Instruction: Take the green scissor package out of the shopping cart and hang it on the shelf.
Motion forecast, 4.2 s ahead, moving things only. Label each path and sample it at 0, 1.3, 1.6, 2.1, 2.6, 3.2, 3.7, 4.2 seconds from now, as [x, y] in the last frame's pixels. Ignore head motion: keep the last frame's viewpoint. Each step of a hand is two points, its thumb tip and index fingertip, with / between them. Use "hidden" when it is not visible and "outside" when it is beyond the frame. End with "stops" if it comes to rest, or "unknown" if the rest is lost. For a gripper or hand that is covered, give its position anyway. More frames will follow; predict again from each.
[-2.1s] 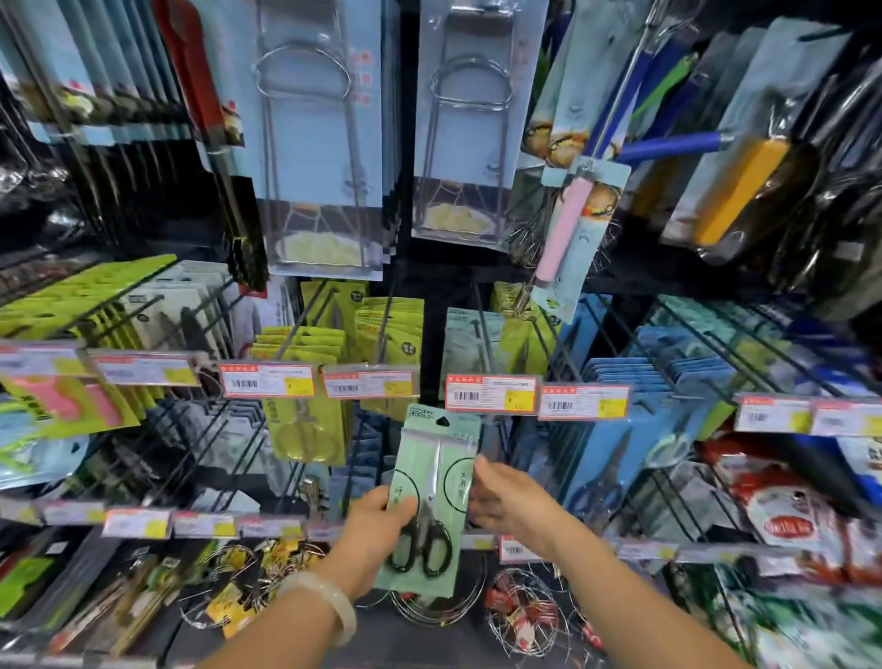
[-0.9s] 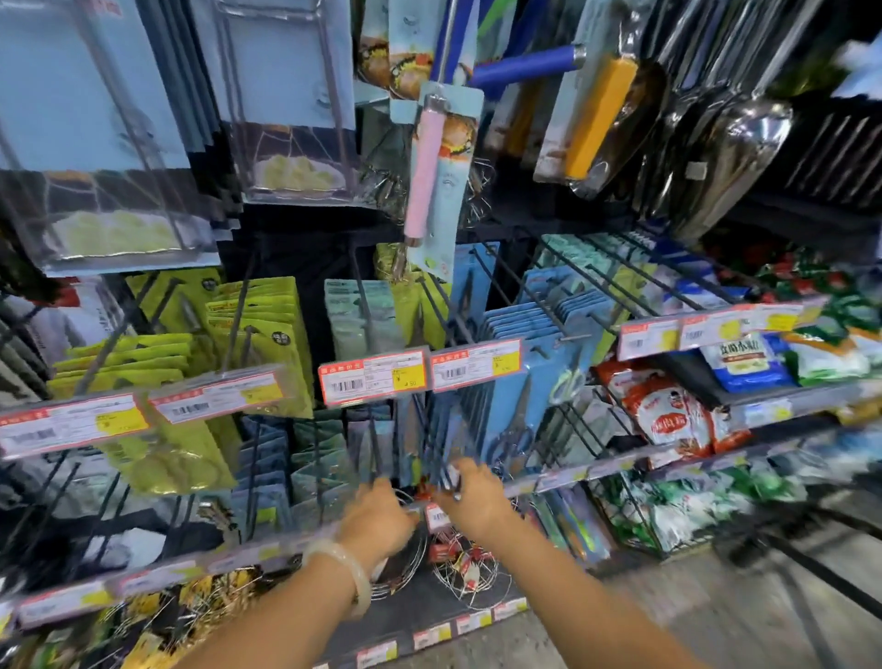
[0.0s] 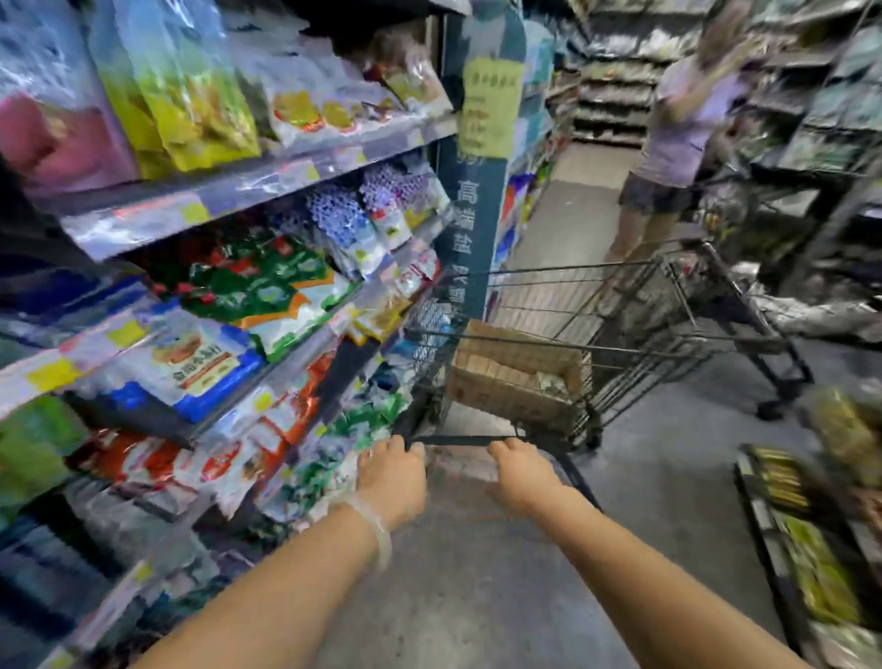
green scissor package: [551, 385] [551, 385] [551, 385] [552, 389] [530, 361] [507, 364] [508, 333] [448, 319]
green scissor package: hidden hidden hidden hidden [556, 363] [553, 386] [545, 345] [481, 296]
left hand: [423, 481]/[413, 452] [540, 335]/[535, 332] [527, 369]/[519, 366] [534, 385]/[526, 386] [532, 363]/[532, 367] [507, 363]/[507, 363] [507, 334]/[509, 333] [451, 319]/[451, 323]
right hand: [489, 485]/[492, 453] [569, 349]/[576, 349] [555, 372]/[561, 372] [542, 388]/[567, 391] [526, 360]/[540, 365] [543, 392]/[565, 396] [544, 350]/[552, 353] [489, 312]/[483, 301]

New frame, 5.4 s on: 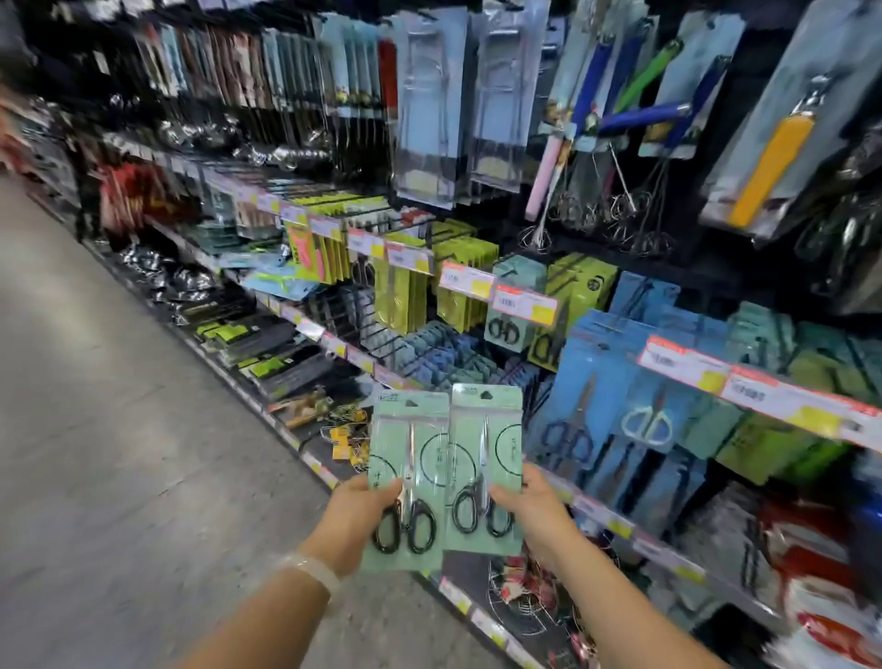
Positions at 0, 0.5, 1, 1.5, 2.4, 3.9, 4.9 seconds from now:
green scissor package: [408, 480] [396, 363] [413, 336] [413, 347] [462, 342] hidden hidden
green scissor package: [485, 469] [464, 345] [475, 342] [475, 328] hidden hidden hidden
left hand: [403, 482]/[403, 489] [393, 362]/[391, 368] [412, 335]/[412, 341] [406, 346]/[409, 349] [454, 334]/[449, 342] unknown
right hand: [481, 482]/[496, 456] [464, 352]/[473, 346] [464, 349]/[478, 348] [475, 328]/[488, 348] [479, 332]/[483, 333] unknown

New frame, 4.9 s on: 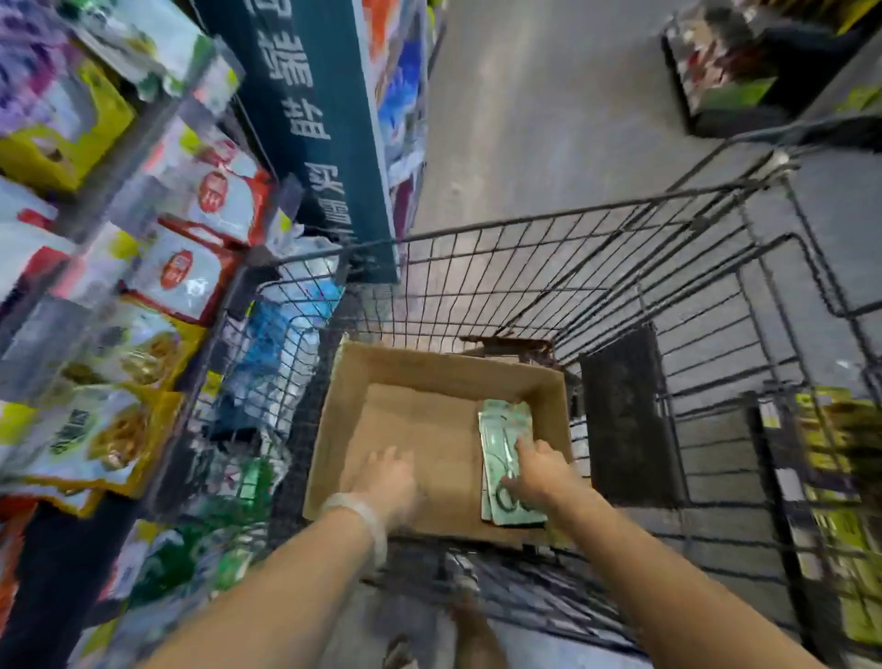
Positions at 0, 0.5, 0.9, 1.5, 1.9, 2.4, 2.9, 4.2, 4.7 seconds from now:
green scissor package: [509, 462] [508, 462] [503, 463] [450, 439] [431, 438] [320, 401] outside hidden hidden
green scissor package: hidden hidden [509, 403] [509, 463] [509, 466] [398, 378] outside hidden hidden
left hand: [422, 481]/[410, 454] [464, 485]/[451, 462] [481, 461]/[460, 449] [448, 435]/[432, 438] [426, 438]/[426, 441] [307, 388]/[286, 399] outside unknown
right hand: [504, 480]/[516, 448] [497, 476]/[530, 438] [504, 464]/[511, 453] [492, 476]/[535, 449] [512, 464]/[519, 459] [398, 379]/[393, 374] outside unknown

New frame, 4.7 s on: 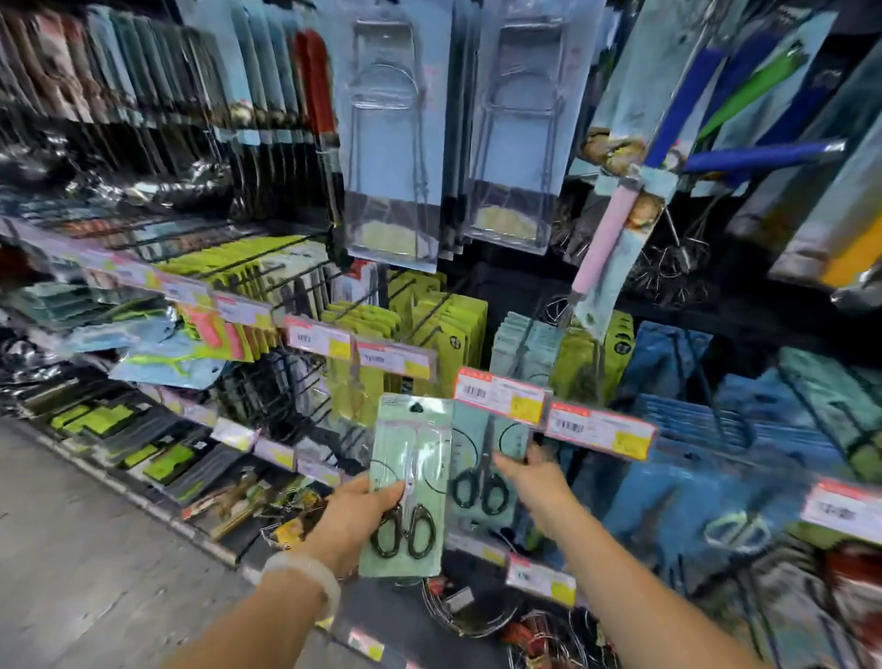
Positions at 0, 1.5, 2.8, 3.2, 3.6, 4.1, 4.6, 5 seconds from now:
green scissor package: [408, 486] [483, 445] hidden hidden hidden hidden hidden hidden
left hand: [406, 483]/[403, 490] [478, 453]/[463, 451] unknown
right hand: [490, 453]/[498, 441] [501, 457]/[518, 452] unknown

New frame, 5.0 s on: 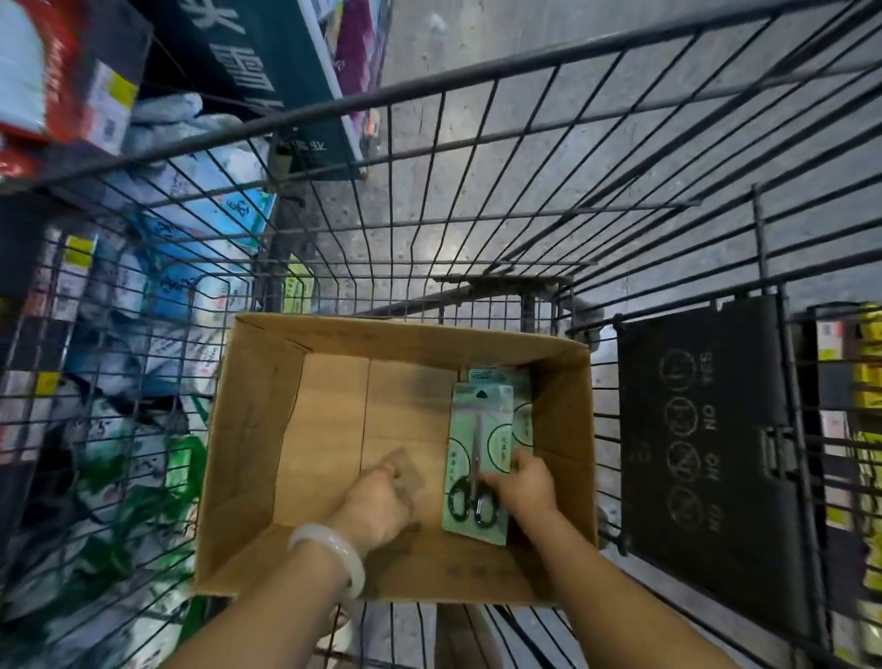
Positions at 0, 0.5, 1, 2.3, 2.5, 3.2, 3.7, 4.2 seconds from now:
green scissor package: [478, 462] [401, 464] [379, 463] hidden hidden hidden hidden hidden
green scissor package: [513, 393] [500, 436] [469, 449] hidden hidden hidden hidden hidden
left hand: [413, 498]/[404, 461] [394, 466]/[397, 461] [373, 464]/[375, 462] unknown
right hand: [480, 475]/[493, 462] [491, 452]/[528, 435] [464, 472]/[512, 438] unknown

